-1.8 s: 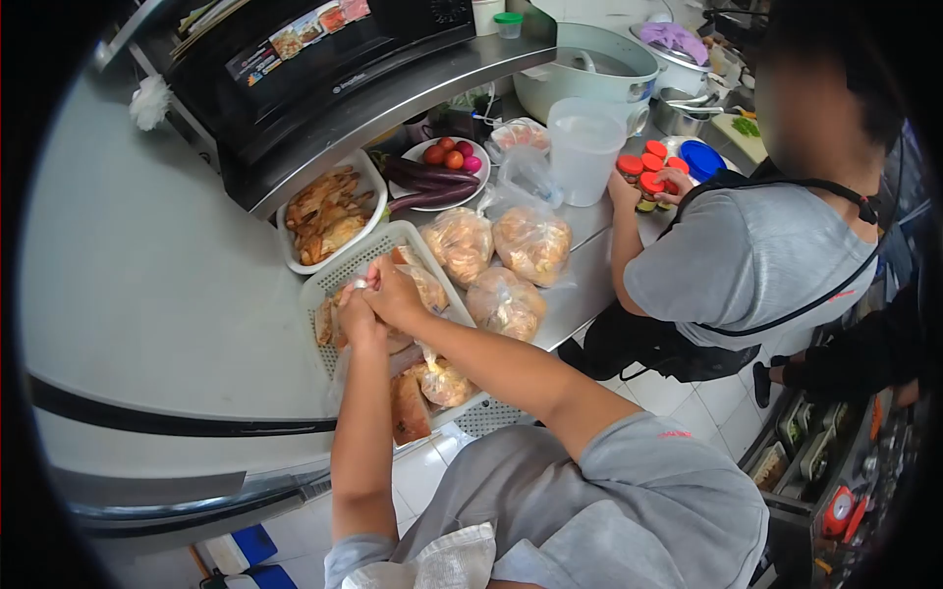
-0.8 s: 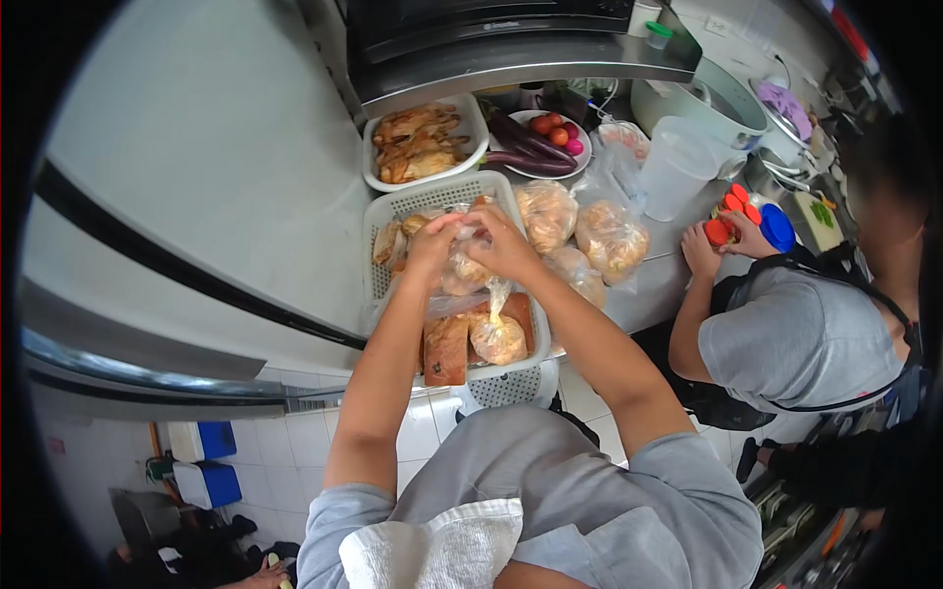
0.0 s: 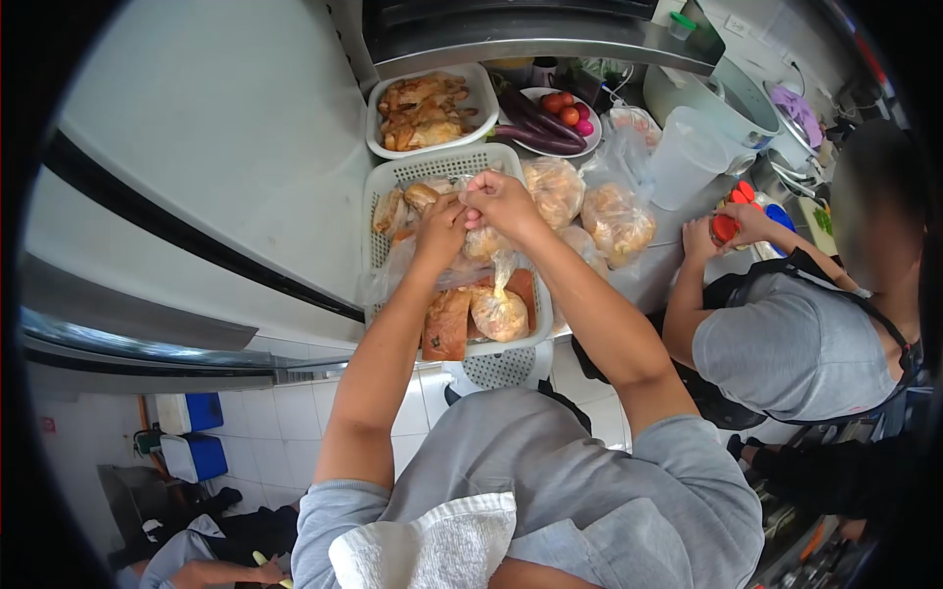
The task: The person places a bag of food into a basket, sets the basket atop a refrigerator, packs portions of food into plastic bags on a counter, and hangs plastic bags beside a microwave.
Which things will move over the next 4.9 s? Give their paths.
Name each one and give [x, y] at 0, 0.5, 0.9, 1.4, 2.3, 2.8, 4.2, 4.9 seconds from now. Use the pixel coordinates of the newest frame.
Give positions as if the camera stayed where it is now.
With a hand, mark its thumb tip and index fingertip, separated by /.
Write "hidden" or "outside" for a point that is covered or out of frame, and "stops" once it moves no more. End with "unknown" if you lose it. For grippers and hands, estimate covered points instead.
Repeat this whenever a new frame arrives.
clear bag of chicken pieces: [480, 240] [463, 232] [465, 233] [533, 171] [569, 203] [570, 205] [580, 216] [580, 216]
crumpled empty clear plastic bag: [390, 277] [390, 277] [390, 277] [390, 277] [390, 277] [390, 277] [407, 396] [470, 455]
left hand: [465, 212]/[469, 200] [428, 222]/[430, 206] [404, 335]/[405, 322] [397, 364]/[401, 353] [313, 18]/[326, 19] outside [355, 429]/[340, 395] [431, 491]/[432, 488]
right hand: [461, 191]/[465, 193] [471, 232]/[479, 179] [462, 201]/[466, 187] [542, 126]/[552, 116] [573, 224]/[593, 203] [569, 221]/[592, 197] [534, 365]/[534, 349] [504, 445]/[494, 445]

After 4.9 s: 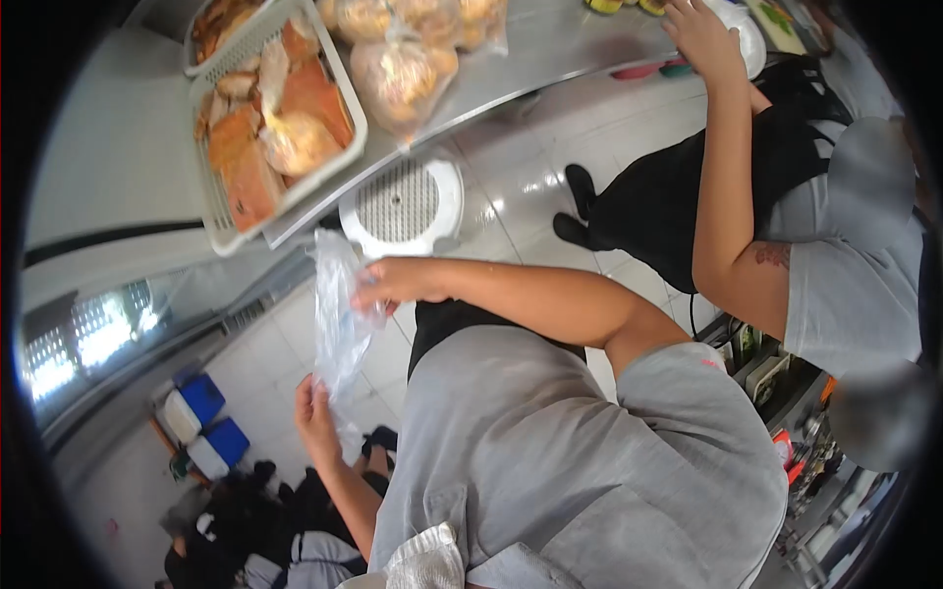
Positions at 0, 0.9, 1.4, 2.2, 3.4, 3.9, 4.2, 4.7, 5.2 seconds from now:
crumpled empty clear plastic bag: [340, 324] [404, 415] [448, 404] [366, 297] [372, 297] [367, 297] stops
white plastic stool: [401, 203] [401, 203] [395, 206] [389, 257] [386, 270] [378, 279] stops
left hand: [315, 381]/[320, 377] [398, 425]/[408, 429] [450, 414]/[457, 418] [394, 283]/[394, 282] [402, 285]/[399, 285] [409, 280]/[391, 278] stops
right hand: [354, 300]/[355, 302] [509, 298]/[514, 296] [413, 177]/[430, 158] [456, 260]/[448, 247] [533, 95]/[534, 96] [749, 10]/[757, 7] [740, 12]/[744, 9] [622, 39]/[616, 38] [601, 51]/[594, 51]

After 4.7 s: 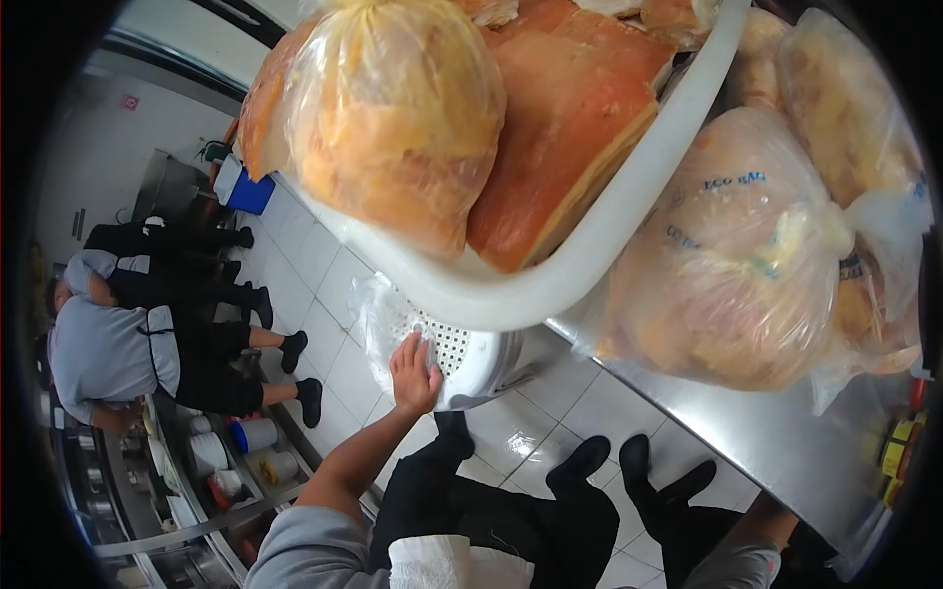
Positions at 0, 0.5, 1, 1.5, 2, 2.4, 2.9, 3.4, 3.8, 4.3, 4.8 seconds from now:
crumpled empty clear plastic bag: [383, 321] [384, 319] [383, 322] [385, 317] [303, 378] [321, 408] [356, 443] [377, 467] [370, 453] [348, 448] [342, 430]
blue-printed plastic bag package: hidden hidden hidden [654, 490] [396, 362] [418, 337] [410, 335] [444, 334] [435, 327] [424, 327] [426, 324]
left hand: [435, 365]/[425, 339] [433, 365]/[424, 338] [436, 365]/[428, 337] [429, 358]/[430, 337] [293, 367]/[300, 363] [315, 407]/[318, 397] [393, 440]/[389, 421] [394, 435]/[391, 414] [380, 384]/[380, 379] [364, 399]/[364, 395] [342, 369]/[341, 367]
right hand: [843, 455]/[842, 447] [822, 441]/[820, 432] [807, 420]/[803, 409] [678, 521]/[670, 506] [442, 387]/[461, 381] [503, 402]/[515, 401] [408, 396]/[432, 379] [431, 388]/[445, 378] [418, 381]/[423, 365] [419, 366]/[457, 370] [440, 362]/[478, 367]

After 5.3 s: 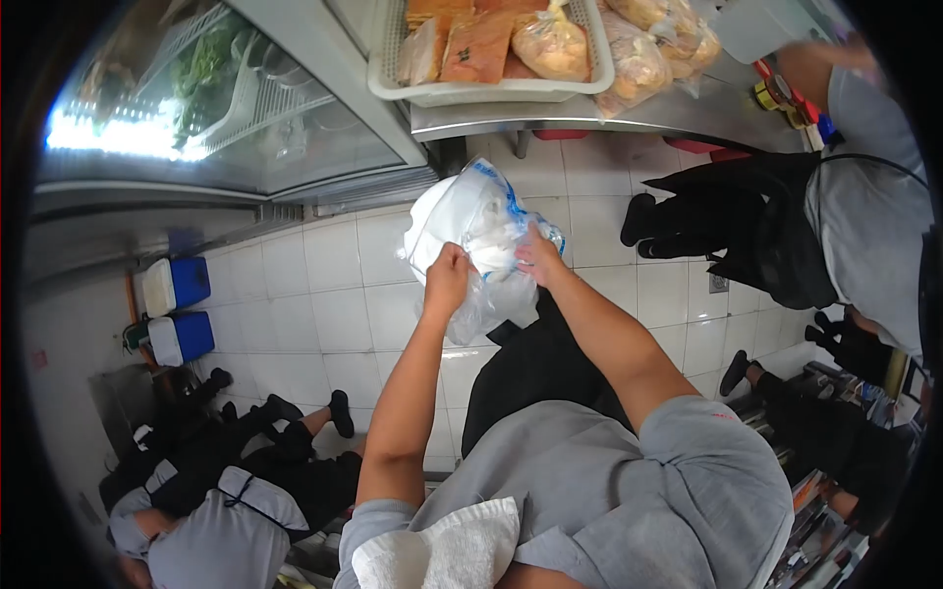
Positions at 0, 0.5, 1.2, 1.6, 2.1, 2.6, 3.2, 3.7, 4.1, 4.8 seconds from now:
crumpled empty clear plastic bag: [489, 306] [513, 308] [480, 312] [470, 314] [478, 313] [429, 284] [438, 292] [432, 308] [434, 312] [448, 295]
blue-printed plastic bag package: [479, 224] [498, 220] [487, 217] [485, 218] [488, 216] [490, 223] [484, 230] [467, 240] [468, 239] [476, 228]
left hand: [463, 251]/[463, 254] [500, 264]/[496, 266] [489, 263]/[486, 264] [479, 266]/[477, 266] [487, 268]/[481, 268] [418, 245]/[410, 247] [432, 234]/[429, 237] [425, 266]/[432, 269] [427, 271]/[434, 270] [418, 244]/[429, 250]
right hand: [525, 221]/[523, 233] [507, 241]/[529, 225] [468, 219]/[492, 209] [471, 220]/[492, 214] [475, 209]/[480, 213] [472, 212]/[477, 217] [454, 232]/[459, 230] [441, 251]/[442, 238] [435, 258]/[440, 246] [448, 240]/[453, 238]

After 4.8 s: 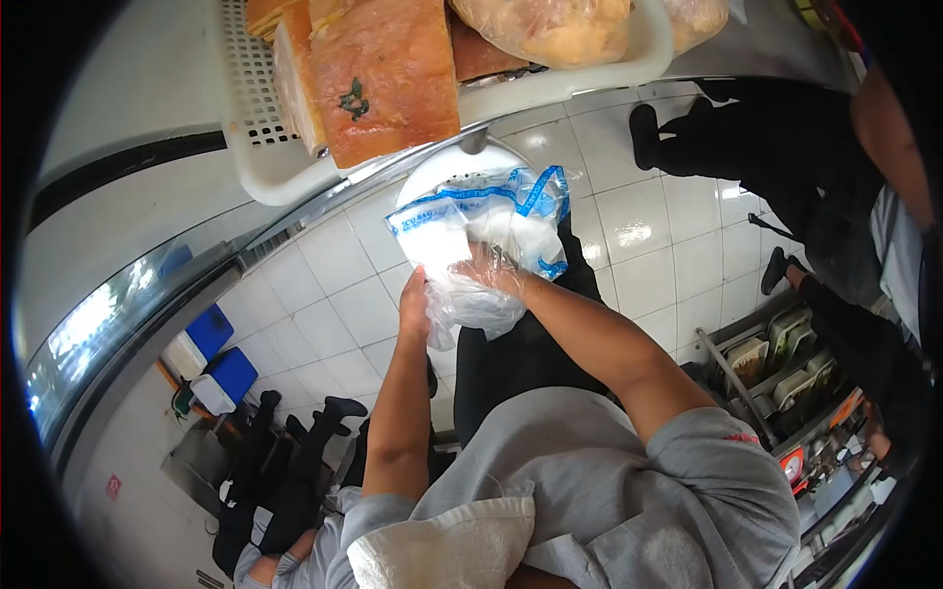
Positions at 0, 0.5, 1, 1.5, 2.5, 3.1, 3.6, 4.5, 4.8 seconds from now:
crumpled empty clear plastic bag: [471, 312] [467, 316] [451, 308] [438, 314] [470, 314] [489, 327] [505, 309] [510, 308] [512, 315]
blue-printed plastic bag package: [480, 228] [476, 235] [438, 244] [431, 253] [419, 216] [421, 208] stops
stack of white plastic bags: [449, 250] [460, 257] [516, 234] [557, 239] [506, 209] [500, 215] [493, 210] stops
left hand: [418, 266]/[434, 265] [406, 271]/[418, 274] [398, 263]/[409, 267] [379, 272]/[386, 277] [429, 263]/[436, 261] [451, 256]/[467, 266] stops
right hand: [452, 261]/[457, 252] [458, 263]/[470, 251] [545, 227]/[529, 212] [634, 267]/[624, 223] [464, 272]/[465, 274] [462, 278]/[466, 276] [478, 287]/[472, 245] [479, 278]/[484, 258] [476, 271]/[477, 257]

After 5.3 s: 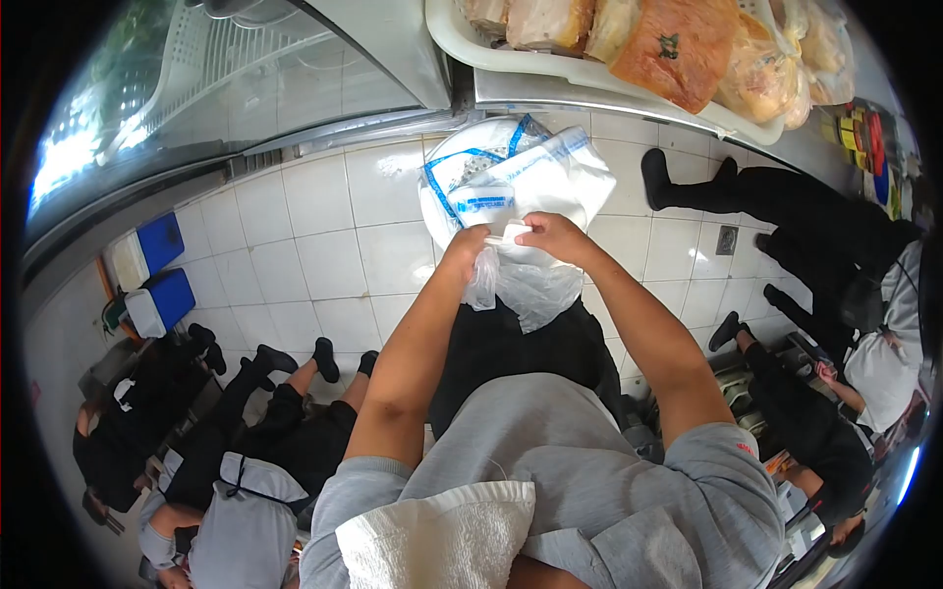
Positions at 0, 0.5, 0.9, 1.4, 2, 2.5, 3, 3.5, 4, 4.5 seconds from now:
crumpled empty clear plastic bag: [526, 287] [530, 287] [530, 288] [533, 287] [510, 284] [518, 302] [585, 353] [597, 461] [582, 446] [570, 452]
stack of white plastic bags: [542, 186] [541, 184] [542, 183] [542, 184] [542, 188] [551, 203] [630, 298] [635, 398] [567, 375] [545, 380]
left hand: [488, 225]/[495, 229] [490, 223]/[497, 228] [490, 224]/[497, 231] [489, 223]/[496, 230] [499, 216]/[488, 222] [531, 244]/[531, 234] [612, 258]/[614, 248] [592, 402]/[604, 369] [559, 404]/[566, 367] [542, 414]/[557, 376]
right hand: [518, 238]/[520, 227] [517, 238]/[517, 236] [515, 242]/[516, 242] [516, 251]/[517, 237] [523, 237]/[522, 237] [538, 230]/[538, 236] [625, 241]/[625, 242] [634, 373]/[628, 341] [583, 379]/[573, 354] [573, 402]/[571, 383]

